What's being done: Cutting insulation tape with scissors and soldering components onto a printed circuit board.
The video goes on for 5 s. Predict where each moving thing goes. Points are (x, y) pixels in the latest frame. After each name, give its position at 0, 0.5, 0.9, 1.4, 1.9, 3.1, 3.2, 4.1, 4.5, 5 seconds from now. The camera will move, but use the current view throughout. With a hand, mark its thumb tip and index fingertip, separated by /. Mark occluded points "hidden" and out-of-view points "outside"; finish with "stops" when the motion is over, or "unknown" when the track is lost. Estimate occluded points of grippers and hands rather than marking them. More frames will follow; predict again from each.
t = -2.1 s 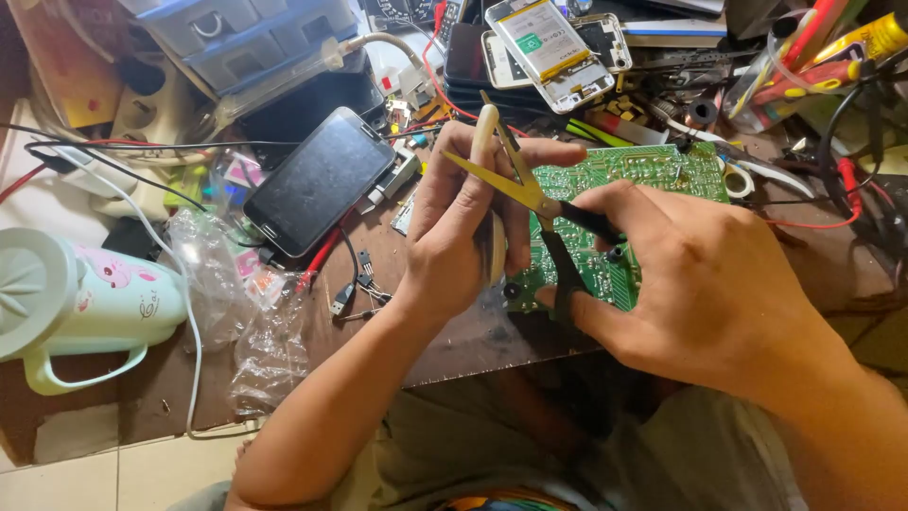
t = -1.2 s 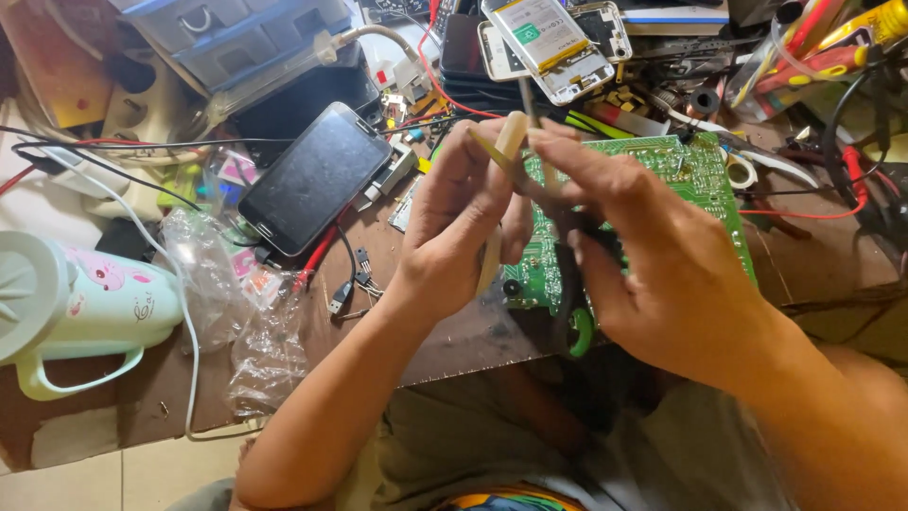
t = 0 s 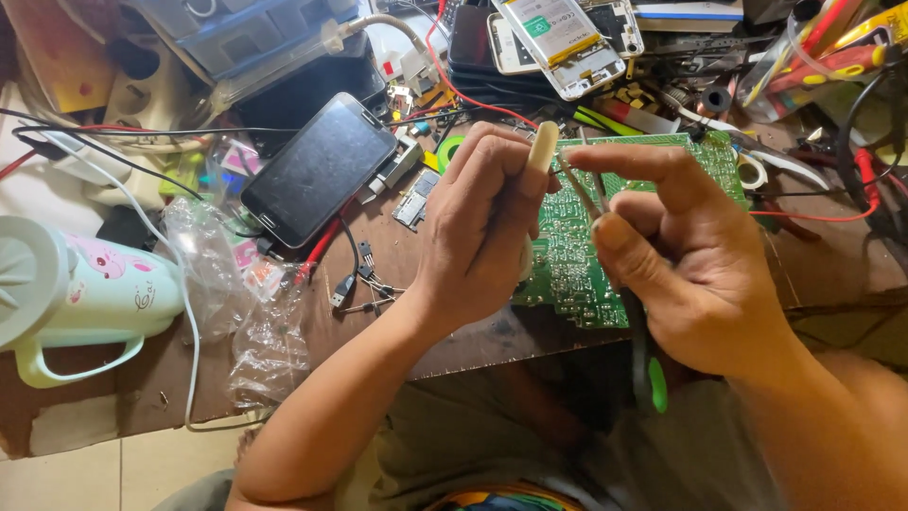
black and green handled scissors: (604, 227) (597, 203) (602, 200) (719, 233) (648, 238) (711, 264) (718, 256) (638, 259) (636, 253) (663, 295)
cream cable with stripped end: (542, 149) (543, 153) (550, 151) (554, 175) (561, 166) (577, 183) (587, 214) (599, 242) (598, 239) (599, 252)
left hand: (534, 171)/(539, 198) (539, 179)/(547, 198) (546, 175)/(538, 196) (546, 197)/(531, 223) (553, 188)/(541, 207) (559, 204)/(558, 203) (553, 199)/(564, 208) (566, 231)/(573, 239) (554, 238)/(571, 236) (559, 247)/(569, 246)
right hand: (602, 226)/(578, 158) (590, 216)/(581, 175) (597, 212)/(582, 163) (709, 136)/(705, 82) (625, 235)/(618, 144) (706, 207)/(670, 155) (725, 209)/(681, 157) (650, 261)/(599, 213) (652, 250)/(592, 207) (631, 251)/(604, 205)

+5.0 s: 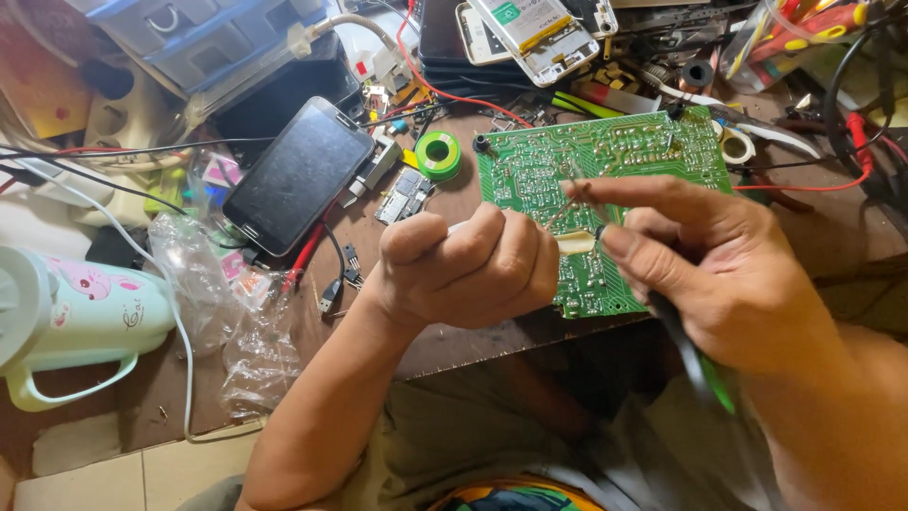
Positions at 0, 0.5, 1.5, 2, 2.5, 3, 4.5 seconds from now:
black and green handled scissors: (641, 284) (659, 249) (631, 242) (778, 241) (649, 252) (626, 231) (663, 193)
cream cable with stripped end: (570, 244) (565, 235) (574, 239) (563, 236) (574, 232) (575, 236) (543, 196)
left hand: (529, 242)/(541, 240) (520, 227)/(538, 231) (531, 237)/(544, 237) (518, 220)/(536, 232) (527, 217)/(544, 228) (537, 229)/(547, 233) (530, 192)/(527, 200)
right hand: (606, 241)/(576, 194) (654, 262)/(604, 188) (622, 247)/(581, 205) (747, 153)/(731, 98) (621, 254)/(585, 181) (608, 243)/(581, 203) (601, 209)/(585, 172)

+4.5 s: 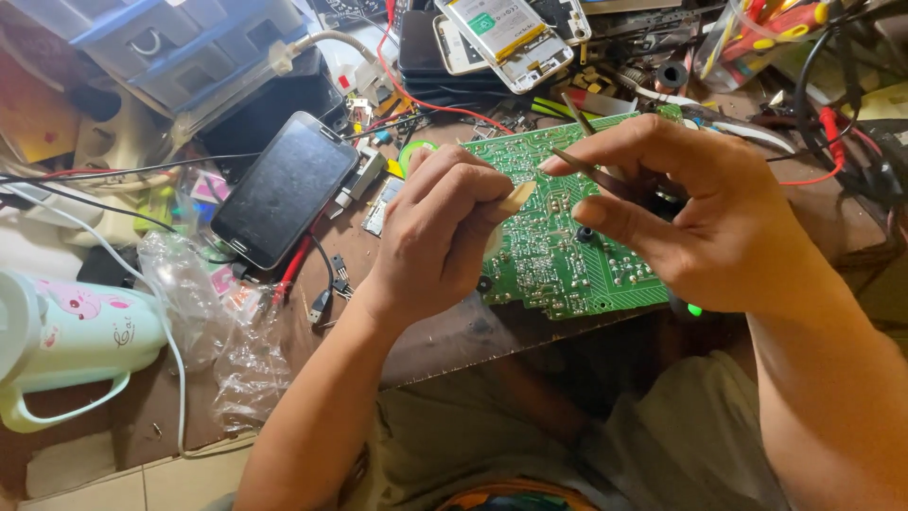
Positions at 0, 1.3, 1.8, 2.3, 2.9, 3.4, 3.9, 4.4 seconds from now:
black and green handled scissors: (631, 190) (614, 199) (728, 170) (811, 172) (762, 122) (680, 73) (701, 106) (701, 106)
cream cable with stripped end: (519, 197) (535, 193) (485, 156) (473, 141) (493, 147) (529, 178) (570, 223) (570, 219)
left hand: (506, 194)/(505, 202) (524, 201)/(520, 206) (475, 169)/(466, 183) (466, 159)/(457, 170) (480, 168)/(470, 179) (517, 188)/(503, 200) (556, 230)/(547, 235) (556, 224)/(548, 227)
right hand: (576, 208)/(560, 173) (554, 192)/(572, 197) (679, 165)/(668, 142) (766, 166)/(738, 126) (745, 138)/(752, 98) (664, 90)/(672, 45) (656, 195)/(658, 162) (579, 224)/(590, 225)

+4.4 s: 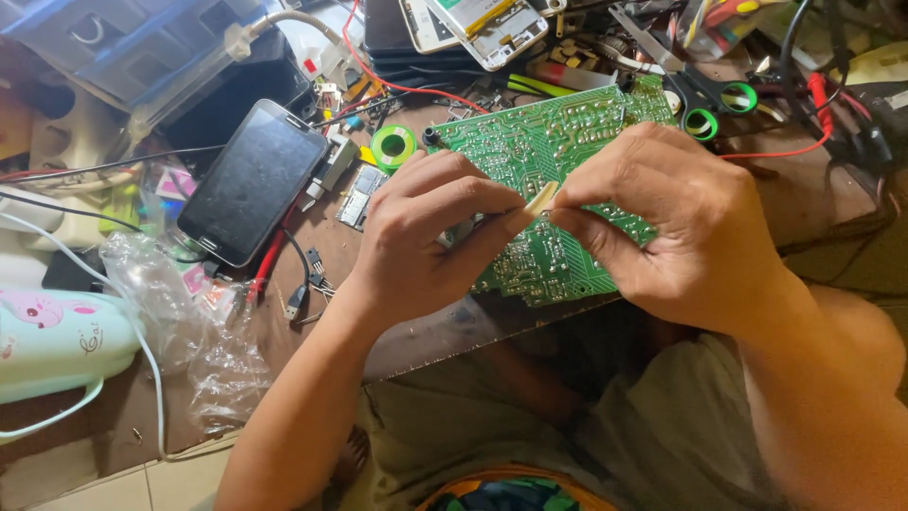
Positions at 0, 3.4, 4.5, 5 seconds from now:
cream cable with stripped end: (539, 202) (512, 244) (559, 273) (549, 264)
left hand: (525, 208)/(517, 212) (503, 254)/(497, 251) (531, 278)/(544, 256) (518, 266)/(530, 263)
right hand: (549, 207)/(561, 207) outside/(900, 151) (597, 253)/(596, 243) (588, 250)/(594, 239)

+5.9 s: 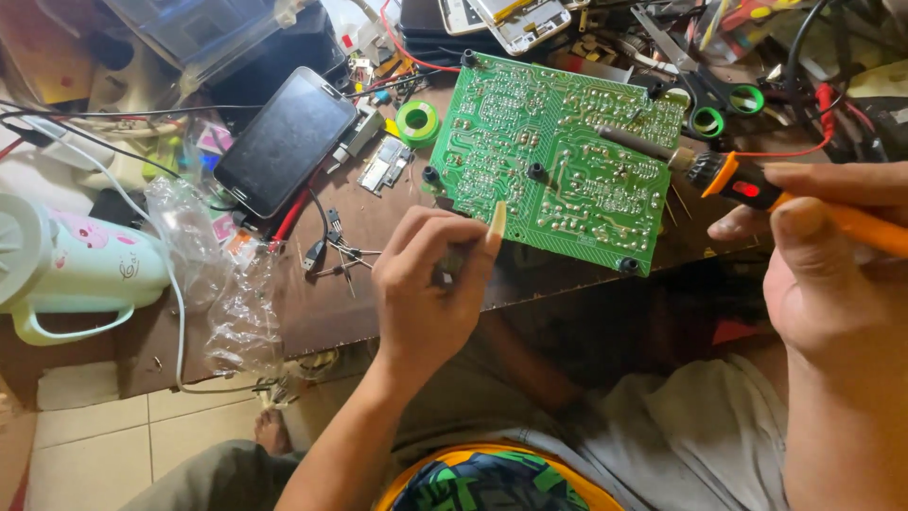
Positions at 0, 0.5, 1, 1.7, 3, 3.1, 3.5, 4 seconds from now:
cream cable with stripped end: (498, 223) (526, 238) (536, 241) (529, 237) (529, 236) (529, 236) (528, 238) (531, 244)
orange and black soldering iron: (759, 192) (734, 235) (714, 250) (686, 244) (678, 251) stops
left hand: (491, 232)/(486, 239) (517, 246)/(522, 248) (527, 238)/(519, 254) (525, 236)/(511, 250) (519, 236)/(508, 251) stops
right hand: (803, 213)/(789, 173) (766, 256)/(744, 211) (722, 254)/(726, 233) (687, 239)/(683, 221) (679, 259)/(675, 230) (676, 258)/(673, 231) (678, 257)/(667, 234) (671, 261)/(656, 236)

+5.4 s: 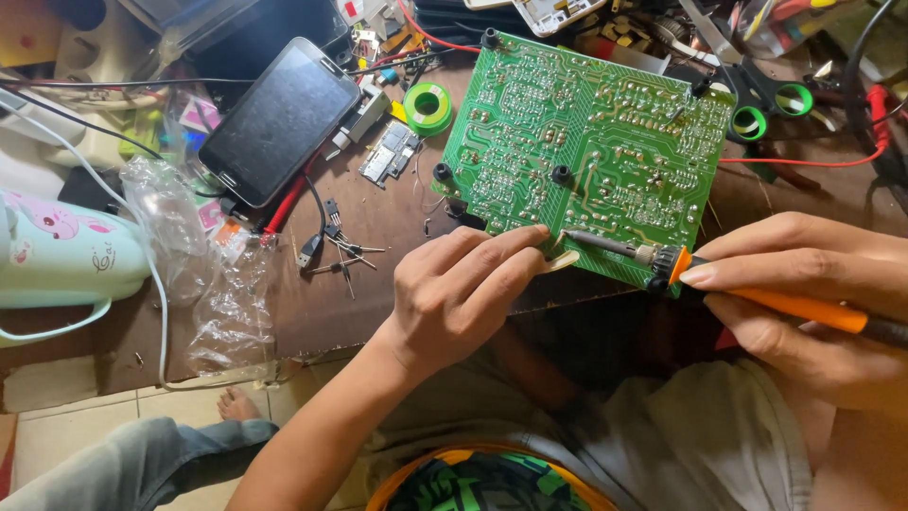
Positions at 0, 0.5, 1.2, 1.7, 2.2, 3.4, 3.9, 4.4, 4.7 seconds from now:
cream cable with stripped end: (562, 261) (562, 261) (559, 260) (548, 244) stops
left hand: (543, 254)/(535, 259) (540, 252)/(536, 257) (535, 252)/(530, 257) (525, 248)/(532, 253) stops
right hand: (709, 296)/(690, 285) (728, 262)/(714, 245) (728, 259)/(716, 243) (723, 262)/(715, 242) (718, 266)/(706, 249) (717, 278)/(706, 256) (718, 272)/(705, 254) (710, 287)/(699, 268) (712, 276)/(704, 264)

